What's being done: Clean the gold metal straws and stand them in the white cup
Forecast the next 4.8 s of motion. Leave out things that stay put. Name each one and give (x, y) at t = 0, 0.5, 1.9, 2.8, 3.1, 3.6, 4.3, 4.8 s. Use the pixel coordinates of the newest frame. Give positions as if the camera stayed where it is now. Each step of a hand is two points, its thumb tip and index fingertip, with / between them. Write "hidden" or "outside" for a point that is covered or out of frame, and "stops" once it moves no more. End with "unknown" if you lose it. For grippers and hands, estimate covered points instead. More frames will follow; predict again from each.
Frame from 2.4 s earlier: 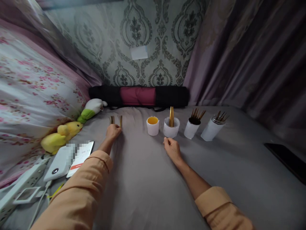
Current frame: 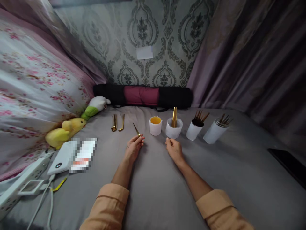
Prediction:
gold metal straw: (137, 131) (140, 131) (154, 128) (166, 137) (167, 139) stops
left hand: (143, 137)/(143, 135) (147, 141)/(148, 138) (151, 148)/(155, 144) (154, 152)/(157, 147) stops
right hand: (168, 138)/(166, 145) (167, 138)/(165, 145) (165, 141)/(163, 143) (164, 144)/(162, 140) (163, 144)/(161, 141) (164, 142)/(161, 142) (164, 142)/(162, 142) (166, 141)/(164, 142)

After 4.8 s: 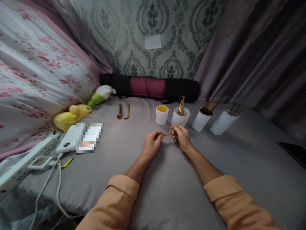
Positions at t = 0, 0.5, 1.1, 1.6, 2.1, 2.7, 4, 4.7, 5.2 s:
left hand: (162, 135)/(164, 134) (163, 135)/(166, 137) (166, 139)/(169, 140) (167, 140)/(169, 139) (167, 139)/(169, 139) (167, 139)/(169, 139) (166, 139)/(168, 139) stops
right hand: (174, 127)/(172, 128) (175, 126)/(172, 129) (174, 126)/(172, 131) (174, 126)/(172, 131) (181, 123)/(174, 126) (190, 117)/(183, 120) (191, 111)/(187, 115) (191, 111)/(187, 116) (197, 106)/(194, 111)

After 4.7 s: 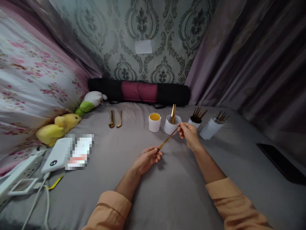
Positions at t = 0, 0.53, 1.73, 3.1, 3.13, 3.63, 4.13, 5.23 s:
gold metal straw: (169, 137) (172, 134) (187, 111) (180, 114) (180, 114) (179, 114) stops
right hand: (181, 123)/(178, 126) (186, 118)/(184, 121) (204, 96)/(199, 99) (183, 102)/(181, 105) (183, 102)/(181, 105) (181, 104)/(179, 107) (181, 103)/(179, 106) (179, 107)/(177, 110)

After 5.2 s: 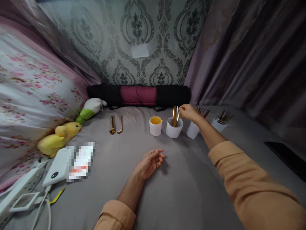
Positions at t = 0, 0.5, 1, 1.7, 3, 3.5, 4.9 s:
left hand: (159, 151)/(163, 151) (159, 152)/(162, 151) (159, 151)/(162, 151) (159, 151)/(162, 151) (158, 152)/(162, 151) (158, 152)/(161, 151) (151, 143)/(150, 143)
right hand: (179, 109)/(177, 112) (178, 110)/(177, 113) (179, 111)/(177, 114) (181, 110)/(179, 111) (186, 110)/(183, 115) (178, 124)/(176, 130) (166, 141)/(165, 146)

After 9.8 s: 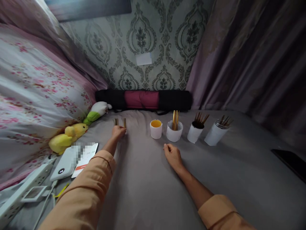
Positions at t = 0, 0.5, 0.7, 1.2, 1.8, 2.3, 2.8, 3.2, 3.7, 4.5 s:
gold metal straw: (127, 127) (129, 128) (131, 129) (134, 130) (140, 136) (142, 134) (155, 136) (166, 140) stops
right hand: (166, 145)/(164, 150) (165, 145)/(164, 150) (165, 145)/(164, 150) (165, 145)/(163, 150) (165, 145)/(164, 150) (165, 145)/(163, 150) (165, 145)/(162, 146) (167, 143)/(162, 144) stops

